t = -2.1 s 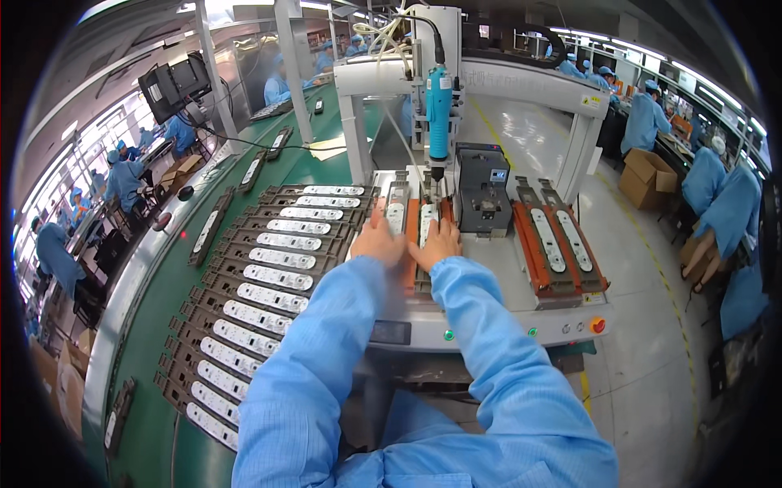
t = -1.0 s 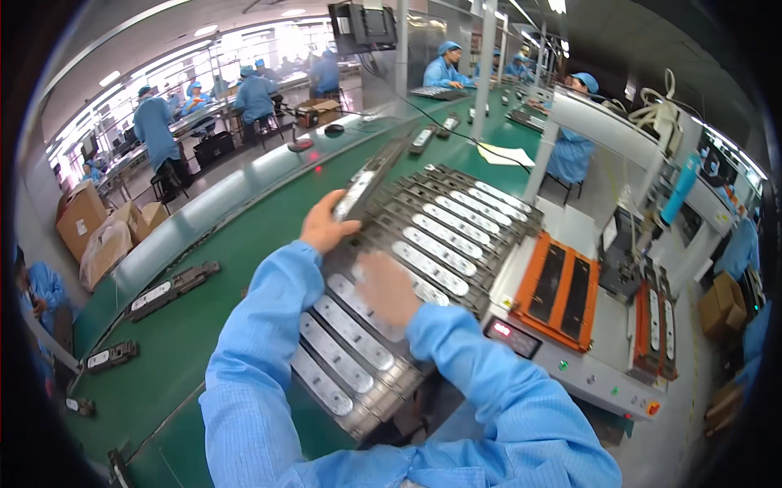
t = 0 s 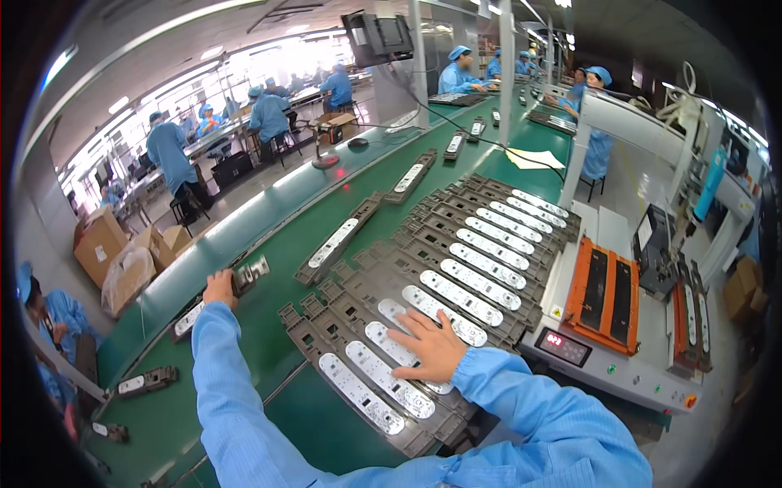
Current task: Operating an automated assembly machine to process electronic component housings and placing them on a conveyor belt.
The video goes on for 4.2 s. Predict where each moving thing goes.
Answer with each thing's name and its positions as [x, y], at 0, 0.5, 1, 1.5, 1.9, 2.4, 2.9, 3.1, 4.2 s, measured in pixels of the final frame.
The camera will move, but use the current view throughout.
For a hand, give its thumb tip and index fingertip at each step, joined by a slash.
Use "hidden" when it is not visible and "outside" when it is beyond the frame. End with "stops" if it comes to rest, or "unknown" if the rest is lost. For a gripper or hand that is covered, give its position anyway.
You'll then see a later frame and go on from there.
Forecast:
dark housing with white insert: [210, 305] [651, 222] [597, 269] [577, 258] [579, 254] [576, 257] [602, 255] stops
dark housing with white insert: [214, 310] [725, 282] [603, 268] [607, 275] [616, 268] [613, 270] [627, 267] stops
left hand: [229, 299]/[226, 276] [418, 233]/[406, 133] [563, 272]/[550, 242] [562, 271]/[551, 248] [564, 272]/[553, 247] [565, 271]/[553, 245] [548, 374]/[568, 356] [549, 375]/[572, 353] [361, 379]/[350, 352]
right hand: [394, 372]/[389, 330] [418, 308]/[450, 231] [569, 236]/[581, 217] [567, 274]/[578, 264] [569, 272]/[581, 258] [571, 270]/[581, 256] [590, 283]/[600, 264] [594, 284]/[603, 263] [411, 449]/[404, 422]

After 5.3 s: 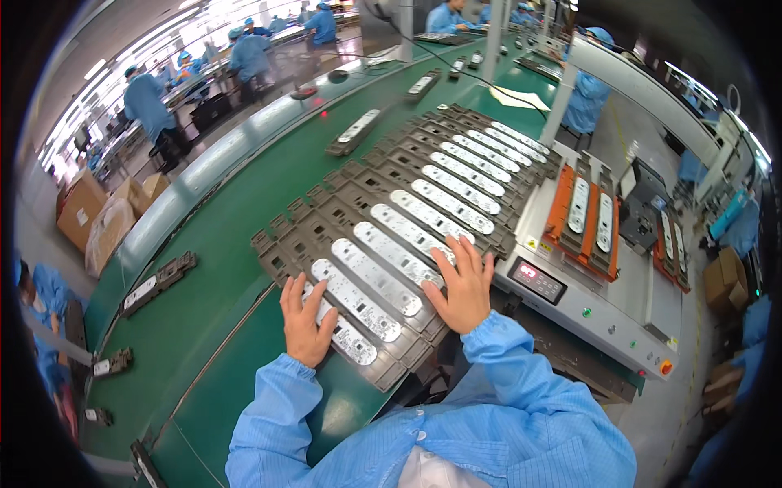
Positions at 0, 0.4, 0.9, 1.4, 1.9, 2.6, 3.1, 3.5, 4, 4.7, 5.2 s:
dark housing with white insert: [667, 235] [667, 235] [667, 235] [667, 235] [667, 235] [634, 247] [625, 243] [564, 208] [316, 150] [305, 141] [305, 141]
dark housing with white insert: [679, 245] [679, 245] [679, 245] [679, 245] [679, 245] [646, 253] [642, 255] [627, 217] [326, 154] [329, 142] [329, 142]
dark housing with white insert: [152, 284] [152, 284] [152, 284] [152, 284] [152, 284] [152, 284] [152, 284] [152, 284] [152, 284] [147, 283] [212, 114]
dark housing with white insert: [155, 289] [155, 289] [155, 289] [155, 289] [155, 289] [155, 289] [155, 289] [155, 289] [155, 289] [151, 287] [223, 116]
left hand: [330, 314]/[320, 287] [293, 299]/[282, 276] [286, 292]/[276, 272] [285, 290]/[274, 265] [257, 274]/[255, 255] [612, 251]/[604, 233] [627, 245]/[608, 219] [545, 210]/[543, 181] [316, 188]/[305, 150] [206, 243]/[205, 214] [221, 162]/[211, 104]
right hand: [424, 287]/[431, 258] [386, 267]/[397, 238] [381, 262]/[391, 234] [375, 260]/[386, 233] [445, 238]/[458, 204] [632, 251]/[638, 248] [628, 257]/[639, 252] [619, 226]/[622, 209] [340, 272]/[342, 226] [340, 335]/[326, 292] [325, 277]/[326, 211]

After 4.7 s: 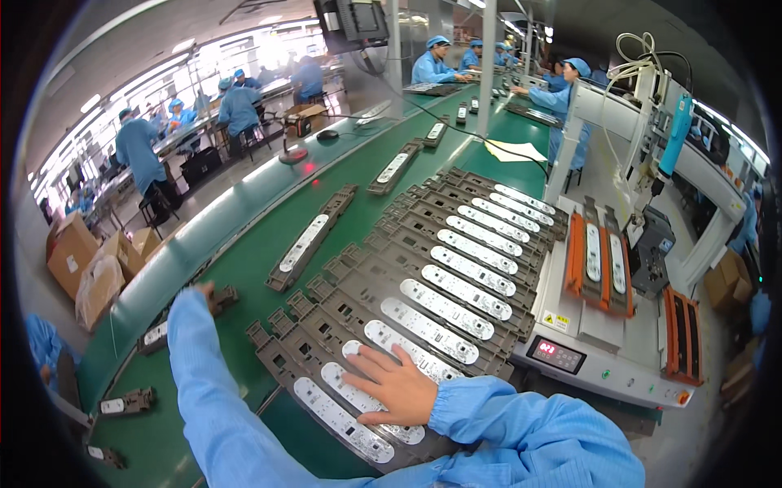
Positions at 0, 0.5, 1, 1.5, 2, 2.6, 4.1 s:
dark housing with white insert: [180, 320] [258, 185] hidden [701, 303] [708, 312] [704, 361] [704, 361]
dark housing with white insert: [183, 325] [271, 188] [731, 297] [692, 321] [687, 320] [691, 325] [718, 348]
stacked pair of dark housings with white inserts: [125, 403] [125, 403] hidden hidden hidden hidden [175, 359]
left hand: [244, 289]/[245, 261] [268, 226]/[258, 166] [619, 329]/[640, 261] [655, 310]/[648, 296] [658, 333]/[662, 314] [628, 345]/[633, 326] [230, 345]/[217, 322]
right hand: [377, 402]/[367, 360] [370, 351]/[375, 289] [616, 310]/[643, 279] [676, 319]/[682, 313] [665, 315]/[671, 313] [673, 321]/[680, 309] [408, 410]/[393, 374]

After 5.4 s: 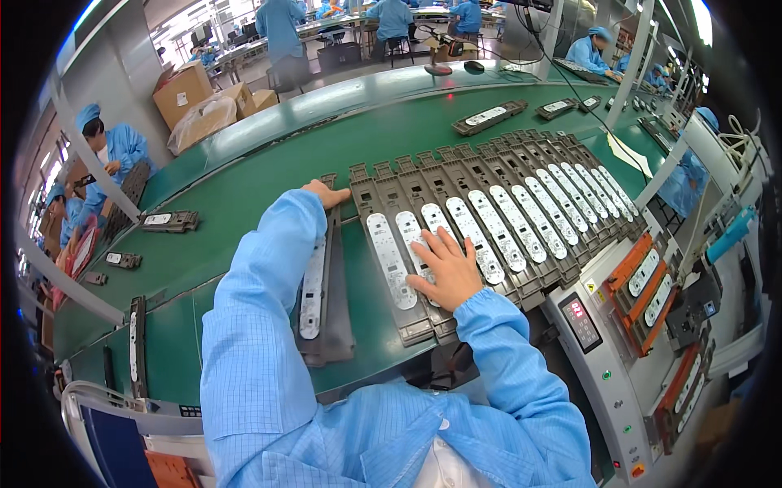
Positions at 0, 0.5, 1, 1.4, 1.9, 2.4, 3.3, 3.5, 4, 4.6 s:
dark housing with white insert: [643, 271] [643, 271] [643, 271] [643, 271] [627, 230] [610, 232] [400, 108] [400, 134] [411, 115] [411, 115]
dark housing with white insert: [657, 299] [657, 299] [657, 299] [657, 299] [632, 259] [625, 271] [404, 114] [403, 138] [414, 120] [414, 120]
stacked pair of dark housings with white inserts: [315, 278] [325, 272] [358, 268] [371, 233] stops
dark housing with white insert: [166, 220] [166, 220] [166, 220] [166, 220] [166, 220] [166, 220] [166, 220] [166, 220] [196, 179] [236, 85]
dark housing with white insert: [170, 226] [170, 226] [170, 226] [170, 226] [170, 226] [170, 226] [170, 226] [170, 226] [198, 185] [241, 91]
left hand: [349, 196]/[321, 193] [313, 259]/[307, 240] [358, 262]/[348, 248] [319, 210]/[309, 200] [594, 249]/[594, 227] [609, 239]/[605, 239] [381, 139]/[382, 112] [381, 164]/[382, 137] [221, 208]/[224, 191] [247, 106]/[238, 90]

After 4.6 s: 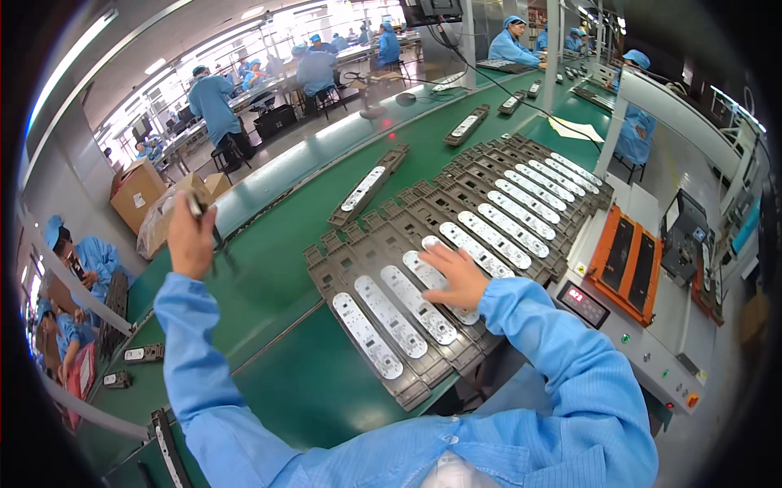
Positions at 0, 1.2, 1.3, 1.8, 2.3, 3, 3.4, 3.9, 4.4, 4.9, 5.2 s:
dark housing with white insert: [200, 222] [604, 218] [606, 220] [608, 219] [606, 220] [618, 235] stops
dark housing with white insert: [208, 227] [624, 252] [623, 249] [633, 244] [624, 244] [641, 252] stops
left hand: [210, 213]/[196, 199] [589, 240]/[578, 225] [588, 245]/[576, 229] [584, 251]/[585, 230] [582, 244]/[582, 224] [561, 337]/[586, 321] [572, 340]/[583, 329] [498, 340]/[508, 314] [366, 340]/[356, 320] [396, 336]/[390, 314] [384, 338]/[379, 317]
right hand: [423, 299]/[417, 255] [607, 226]/[621, 229] [604, 230]/[615, 237] [592, 257]/[604, 240] [586, 249]/[599, 232] [625, 246]/[628, 233] [557, 253]/[563, 230] [516, 298]/[518, 273] [512, 303]/[511, 290] [533, 290]/[530, 277] [515, 289]/[511, 277]

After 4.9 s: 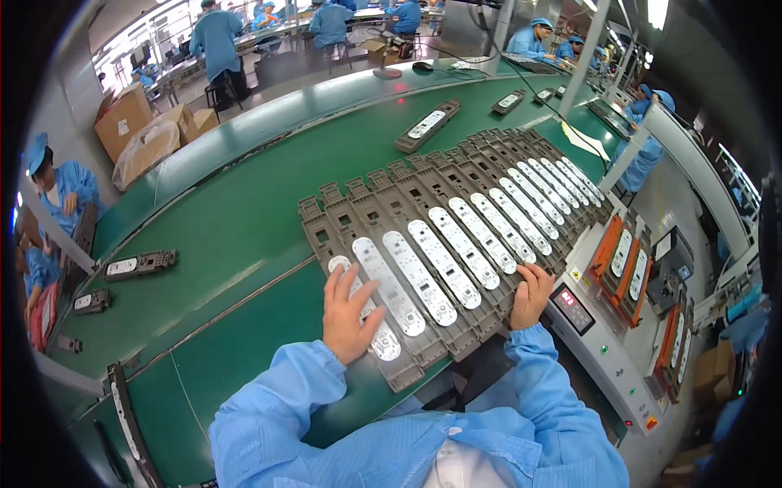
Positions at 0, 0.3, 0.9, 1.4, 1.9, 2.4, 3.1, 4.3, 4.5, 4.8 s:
dark housing with white insert: [676, 340] [676, 340] [676, 340] [676, 340] [648, 314] [644, 293] [349, 140] [365, 151] stops
dark housing with white insert: [684, 353] [684, 353] [676, 341] [671, 334] [657, 327] [689, 307] [360, 145] [375, 157] stops
stacked pair of dark housings with white inserts: [362, 306] [362, 306] [362, 306] [362, 306] [362, 306] [362, 306] [362, 306] [337, 307] [521, 280] [634, 306]
left hand: [378, 312]/[375, 287] [364, 312]/[361, 289] [421, 309]/[417, 287] [521, 277]/[534, 261] [646, 328]/[643, 302] [619, 302]/[627, 275] [335, 174]/[336, 136] [333, 289]/[317, 256] [483, 273]/[474, 218] [598, 333]/[618, 289]
right hand: [521, 284]/[519, 270] [503, 279]/[500, 267] [553, 280]/[554, 264] [668, 328]/[677, 324] [652, 330]/[653, 330] [671, 323]/[683, 314] [399, 305]/[399, 265] [414, 288]/[416, 248] [492, 288]/[476, 256] [630, 324]/[613, 290]

